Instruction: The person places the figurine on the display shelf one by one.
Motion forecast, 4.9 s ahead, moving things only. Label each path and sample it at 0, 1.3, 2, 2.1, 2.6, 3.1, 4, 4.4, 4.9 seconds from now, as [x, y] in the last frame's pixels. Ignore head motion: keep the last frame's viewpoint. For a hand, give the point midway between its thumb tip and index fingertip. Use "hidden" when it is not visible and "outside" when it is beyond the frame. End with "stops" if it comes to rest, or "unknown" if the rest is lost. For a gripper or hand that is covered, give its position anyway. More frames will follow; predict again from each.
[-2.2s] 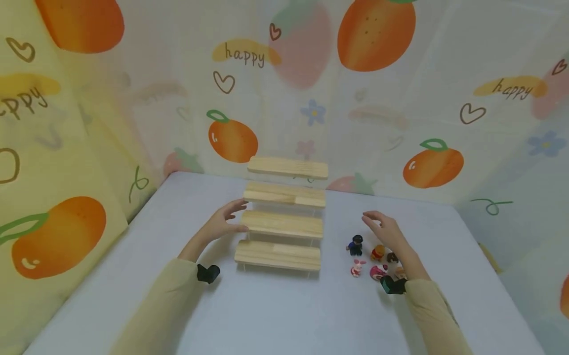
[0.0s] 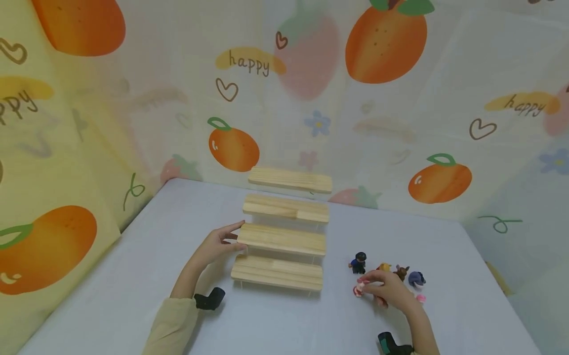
pink Piglet figurine: [359, 289] [362, 261] [356, 241] [355, 239] [356, 231] [347, 220] [319, 191] [297, 182] [286, 173]
right hand: [353, 283] [358, 255] [353, 236] [353, 234] [353, 226] [344, 215] [316, 186] [296, 175] [283, 167]

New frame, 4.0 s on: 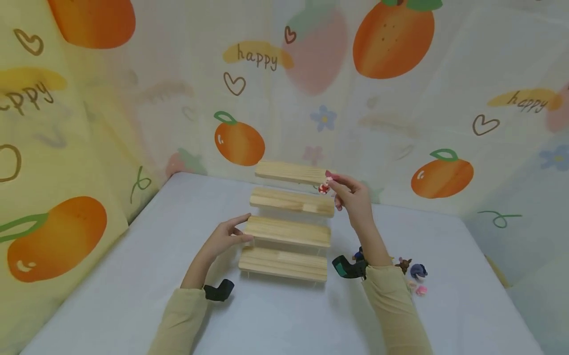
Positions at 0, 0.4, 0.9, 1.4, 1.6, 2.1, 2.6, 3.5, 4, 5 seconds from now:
pink Piglet figurine: [325, 184] [305, 176] [293, 167] [282, 158] [276, 159] [269, 160] stops
right hand: [323, 180] [304, 169] [290, 161] [278, 152] [271, 152] [264, 151] [262, 155] [262, 155] [281, 165] [358, 193]

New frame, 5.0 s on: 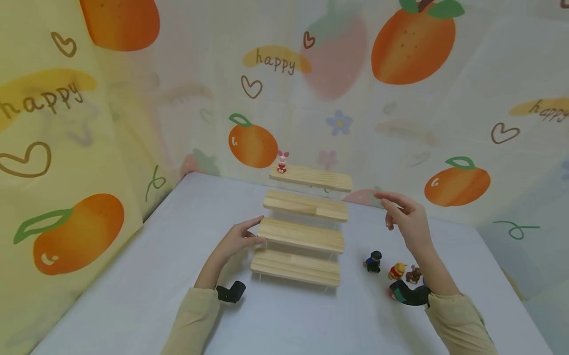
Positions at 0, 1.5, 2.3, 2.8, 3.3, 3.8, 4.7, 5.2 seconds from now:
round magenta bear cake figurine: [391, 292] [391, 292] [391, 292] [391, 292] [398, 291] [397, 290] [398, 279] [397, 266]
right hand: [373, 198] [393, 246] [394, 264] [393, 276] [393, 280] [394, 283] [394, 271] [392, 256]

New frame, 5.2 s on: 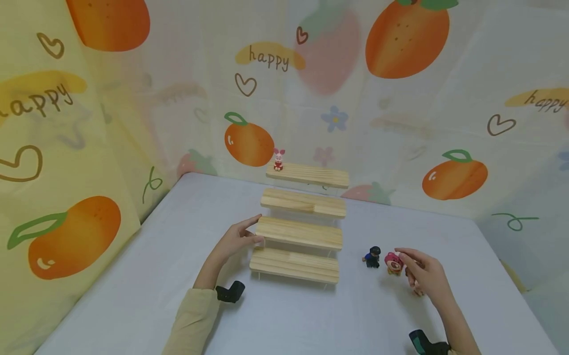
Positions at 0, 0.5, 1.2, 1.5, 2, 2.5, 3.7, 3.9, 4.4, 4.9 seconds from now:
round magenta bear cake figurine: [394, 261] [382, 242] [352, 216] [341, 205] [331, 193] [326, 181] [303, 170] stops
right hand: [391, 251] [380, 233] [352, 209] [338, 196] [328, 183] [322, 172] [298, 159] [296, 159] [295, 157] [301, 156]

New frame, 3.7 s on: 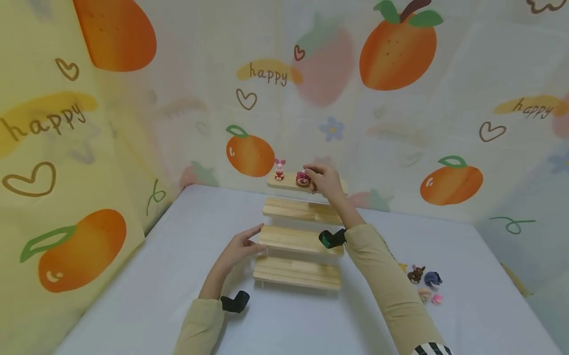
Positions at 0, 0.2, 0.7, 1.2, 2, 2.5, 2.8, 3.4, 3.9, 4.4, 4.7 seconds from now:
right hand: [298, 168] [296, 168] [295, 166] [301, 164] [330, 181] [355, 190] [390, 203] [428, 246] [433, 268] [431, 273] [431, 276]

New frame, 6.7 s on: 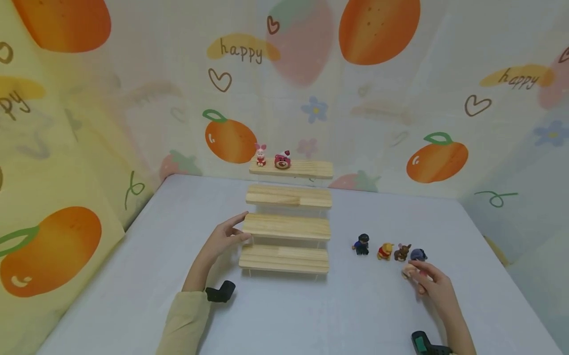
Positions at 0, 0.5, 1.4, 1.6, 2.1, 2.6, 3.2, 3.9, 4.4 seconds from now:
small beige figurine: [409, 271] [408, 270] [409, 270] [409, 268] [409, 268] [409, 267] [406, 266] [400, 255] [391, 244]
right hand: [404, 264] [404, 264] [405, 263] [406, 262] [405, 261] [405, 261] [401, 260] [395, 250] [389, 238]

